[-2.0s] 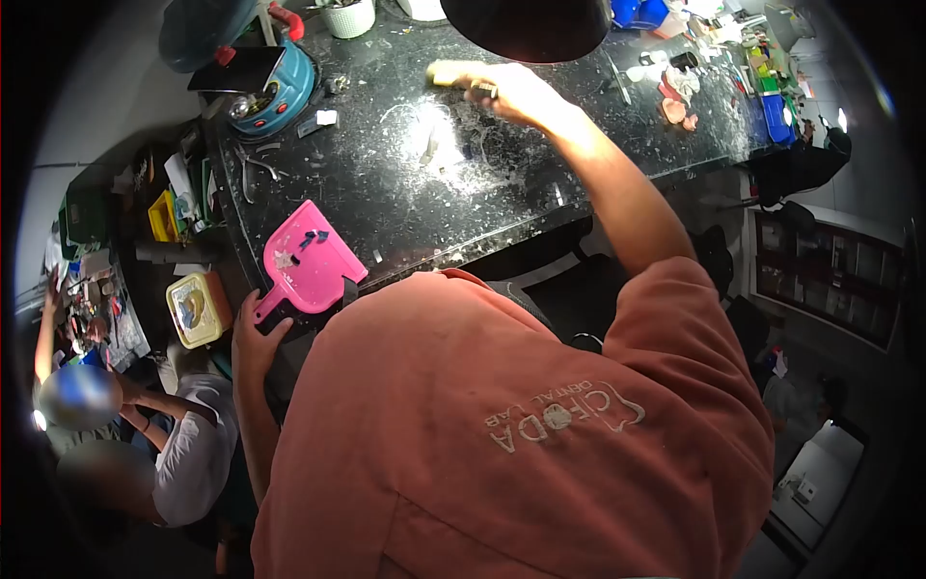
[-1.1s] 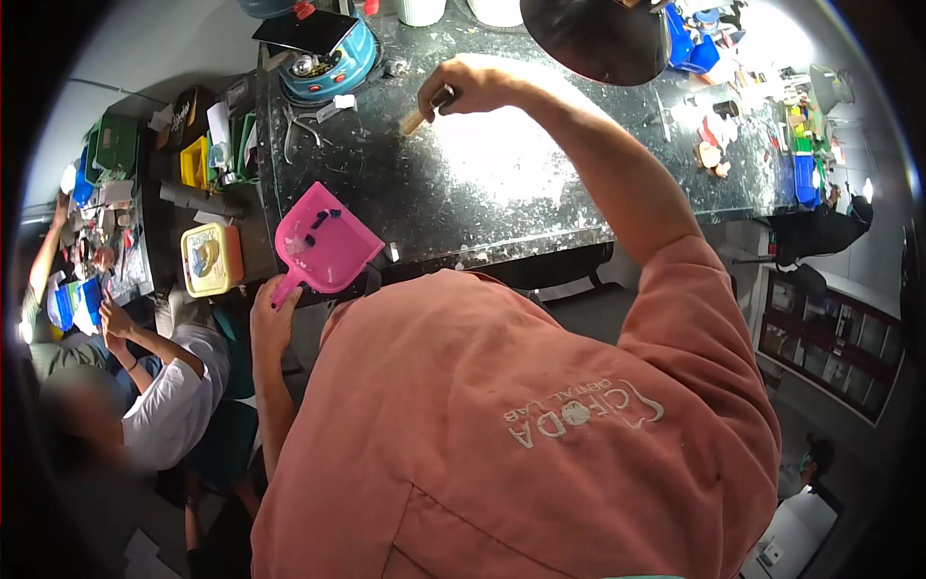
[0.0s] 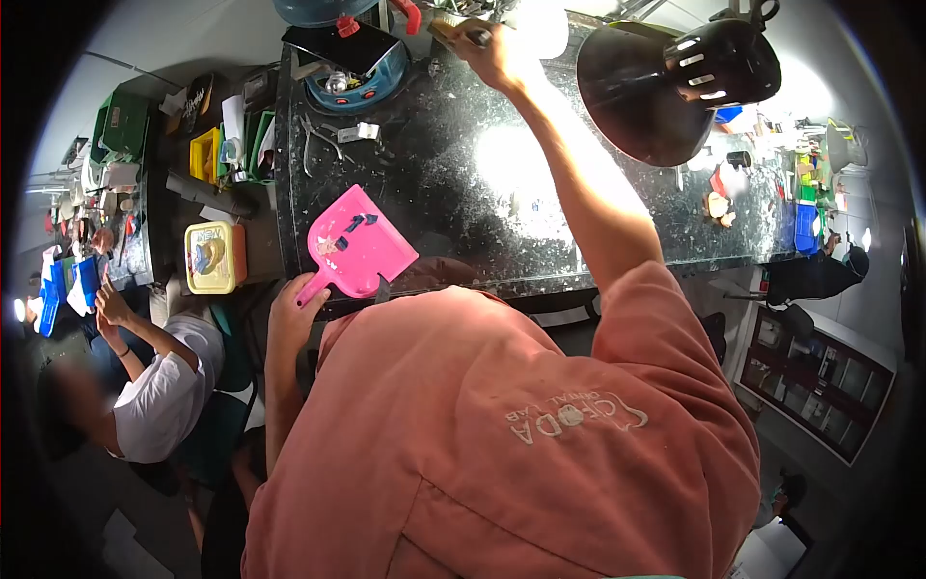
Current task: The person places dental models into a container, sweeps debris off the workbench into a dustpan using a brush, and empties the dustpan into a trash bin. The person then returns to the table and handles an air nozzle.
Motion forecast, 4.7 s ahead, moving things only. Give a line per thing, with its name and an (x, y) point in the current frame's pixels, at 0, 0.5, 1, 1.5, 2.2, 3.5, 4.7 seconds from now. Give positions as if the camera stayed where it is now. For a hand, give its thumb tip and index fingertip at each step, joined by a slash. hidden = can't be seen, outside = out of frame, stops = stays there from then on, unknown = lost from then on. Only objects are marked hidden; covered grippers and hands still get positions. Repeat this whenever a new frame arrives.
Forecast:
pink dustpan: (357, 246) (359, 243) (362, 235) (360, 232) (366, 244) (395, 261) (422, 238)
wide paintbrush with wooden handle: (453, 30) (448, 57) (506, 52) (512, 74) (403, 156) (558, 139) (604, 265)
left hand: (325, 292)/(313, 277) (326, 290)/(314, 275) (327, 280)/(317, 266) (325, 275)/(314, 258) (332, 292)/(322, 273) (354, 302)/(346, 280) (376, 272)/(371, 248)
right hand: (458, 43)/(456, 36) (464, 60)/(450, 58) (520, 65)/(512, 62) (520, 77)/(507, 69) (437, 165)/(424, 173) (595, 164)/(592, 149) (615, 247)/(619, 252)

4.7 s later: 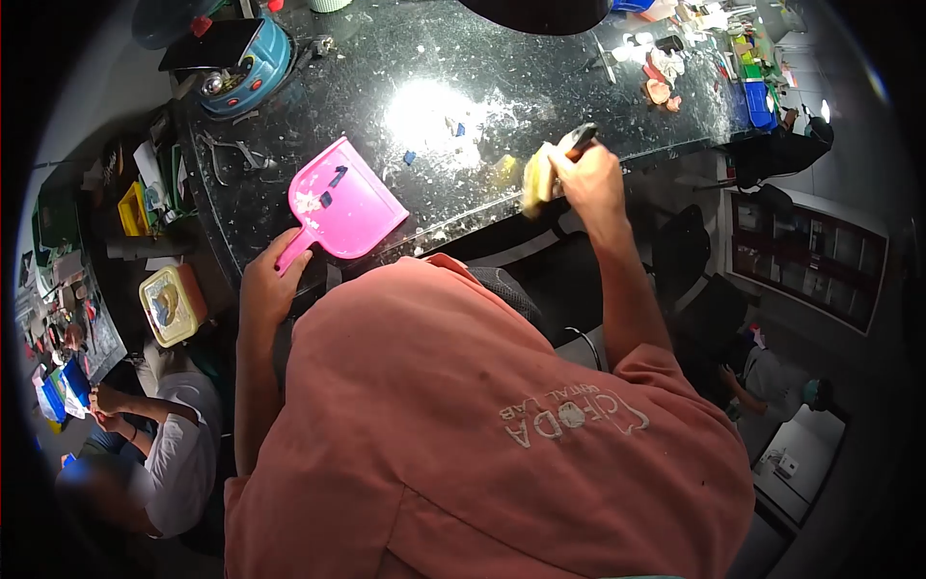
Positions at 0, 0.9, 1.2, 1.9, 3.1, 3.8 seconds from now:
pink dustpan: (344, 203) (327, 233) (333, 214) (423, 143) hidden (373, 184)
wide paintbrush with wooden handle: (547, 169) (450, 201) (459, 164) (503, 112) (517, 129) (561, 105)
left hand: (307, 254)/(297, 232) (289, 285)/(279, 262) (292, 262)/(281, 242) (374, 179)/(365, 168) unknown
right hand: (552, 146)/(559, 152) (436, 165)/(459, 159) (467, 126)/(481, 132) (506, 99)/(517, 105) (509, 110)/(517, 129) (558, 107)/(564, 93)

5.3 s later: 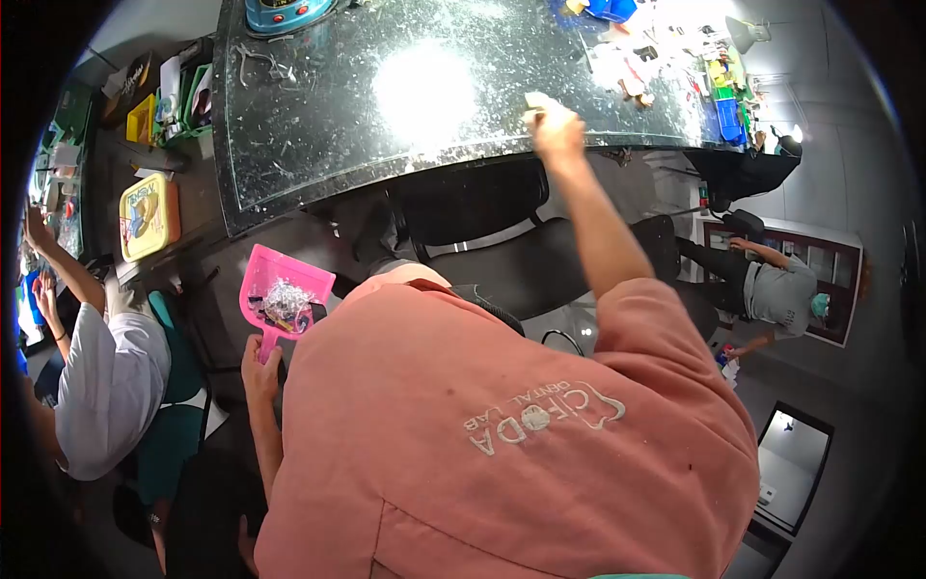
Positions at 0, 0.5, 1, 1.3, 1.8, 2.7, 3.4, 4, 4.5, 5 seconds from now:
pink dustpan: (285, 295) (344, 252) (359, 225) (346, 228) (343, 237) (308, 274) (274, 263) (259, 262) (258, 256) (268, 272)
wide paintbrush with wooden handle: (538, 107) (470, 128) (464, 71) (360, 194) (337, 148) (559, 125) (515, 96) (270, 119) (222, 200) (267, 252)
left hand: (279, 348)/(273, 346) (332, 302)/(321, 297) (352, 275)/(343, 270) (342, 275)/(339, 269) (341, 293)/(333, 284) (307, 332)/(304, 321) (273, 315)/(270, 311) (264, 315)/(262, 315) (265, 309)/(263, 303) (274, 321)/(272, 322)
right hand: (531, 115)/(536, 114) (472, 130)/(477, 122) (467, 68)/(469, 64) (383, 221)/(368, 200) (357, 179)/(335, 163) (571, 124)/(573, 117) (505, 98)/(520, 101) (270, 148)/(265, 130) (239, 221)/(224, 215) (299, 265)/(284, 250)

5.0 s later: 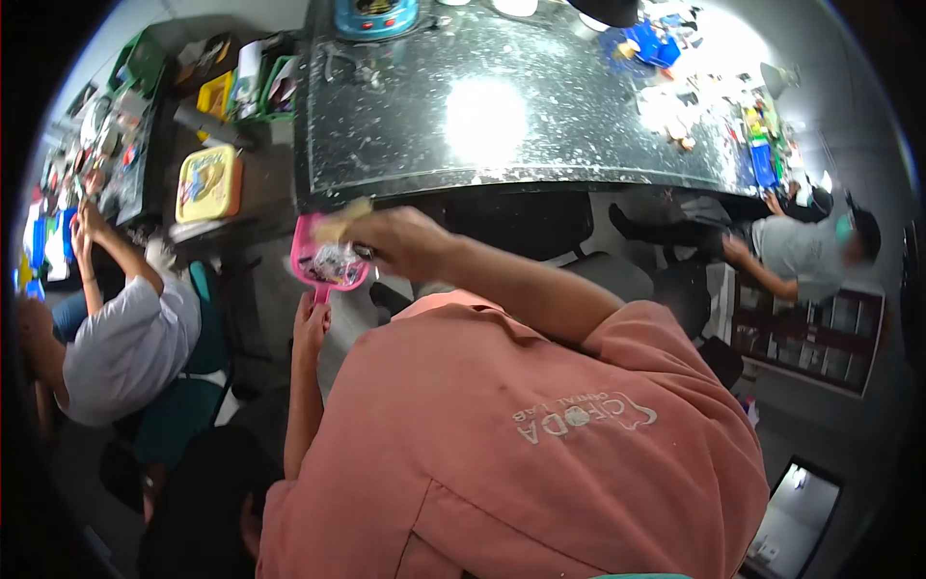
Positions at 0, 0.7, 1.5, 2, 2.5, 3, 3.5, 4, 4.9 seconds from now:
pink dustpan: (327, 256) (314, 254) (298, 252) (302, 250) (329, 258) (378, 252) (401, 245) (400, 245) (323, 246)
wide paintbrush with wooden handle: (343, 227) (511, 159) (637, 60) (615, 37) (591, 61) (594, 82) (651, 145) (501, 214) (467, 73)
right hand: (372, 245)/(359, 229) (533, 176)/(529, 166) (642, 53)/(641, 53) (607, 33)/(608, 34) (589, 50)/(589, 47) (590, 80)/(587, 77) (648, 139)/(645, 134) (522, 221)/(514, 211) (458, 96)/(459, 90)

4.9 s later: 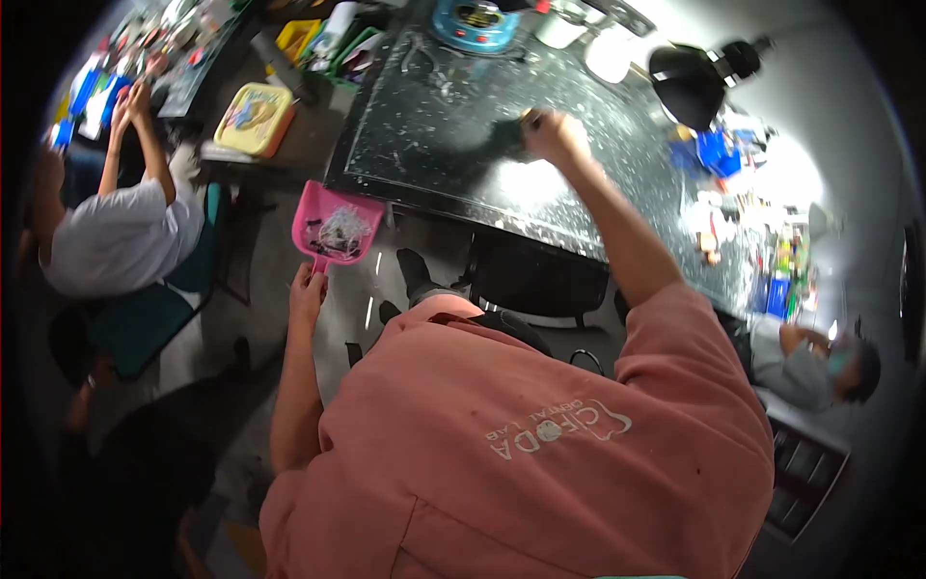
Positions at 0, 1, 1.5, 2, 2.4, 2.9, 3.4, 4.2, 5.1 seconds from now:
pink dustpan: (336, 226) (346, 426) (432, 544) (494, 556) (514, 544) (547, 551) (561, 558) (554, 553) (552, 554)
wide paintbrush with wooden handle: (532, 120) (343, 389) (337, 467) (336, 504) (359, 528) (413, 552) (461, 569) (491, 553) (498, 558)
left hand: (318, 273)/(319, 276) (376, 450)/(375, 447) (454, 532)/(454, 529) (493, 544)/(493, 541) (503, 536)/(502, 533) (545, 543)/(544, 540) (560, 553)/(559, 550) stops
right hand: (515, 138)/(518, 133) (339, 386)/(341, 380) (361, 389)/(354, 383) (358, 512)/(351, 507) (380, 530)/(374, 526) (415, 535)/(409, 530) (478, 566)/(471, 563) (499, 550)/(498, 546) (506, 554)/(505, 550)

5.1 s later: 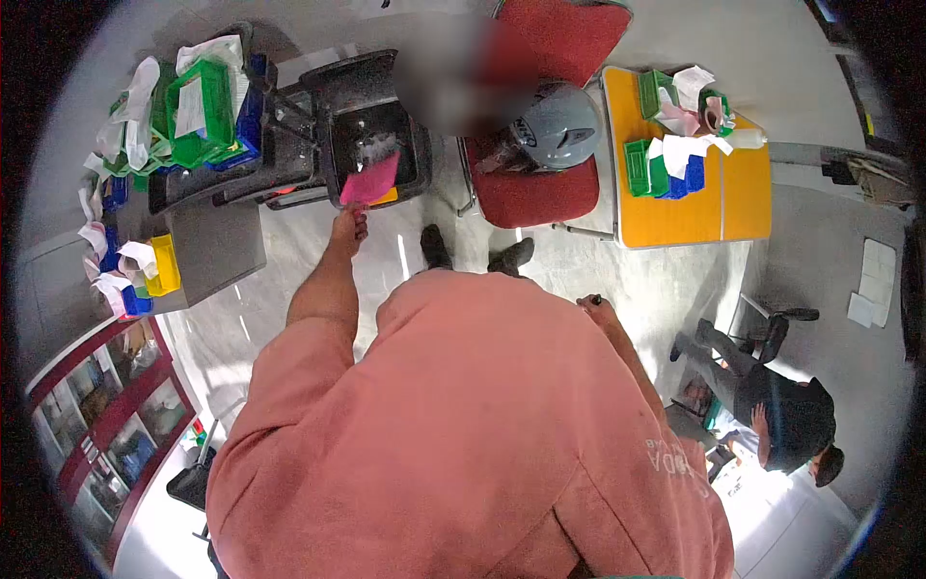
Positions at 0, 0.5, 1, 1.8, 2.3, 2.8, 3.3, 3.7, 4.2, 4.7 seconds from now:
pink dustpan: (370, 181) (384, 182) (623, 288) (667, 444) (666, 474) (649, 514) (643, 529) stops
wide paintbrush with wooden handle: (596, 300) (587, 299) (649, 303) (679, 436) (676, 473) (658, 515) (651, 529) stops
metal air nozzle gun with hose: hidden hidden hidden hidden hidden (484, 533) (488, 541) (557, 565) (604, 547) (625, 539)
left hand: (357, 201)/(362, 208) (380, 210)/(381, 215) (609, 297)/(595, 304) (676, 429)/(671, 427) (678, 465)/(677, 460) (659, 511)/(657, 508) (652, 523)/(649, 521) (655, 513)/(653, 511) stops
right hand: (577, 299)/(577, 307) (598, 290)/(593, 301) (623, 325)/(633, 311) (661, 436)/(667, 432) (563, 544)/(563, 540) (489, 533)/(485, 529) (482, 549)/(484, 546) (561, 564)/(558, 560) (608, 546)/(605, 543) (630, 538)/(626, 534)

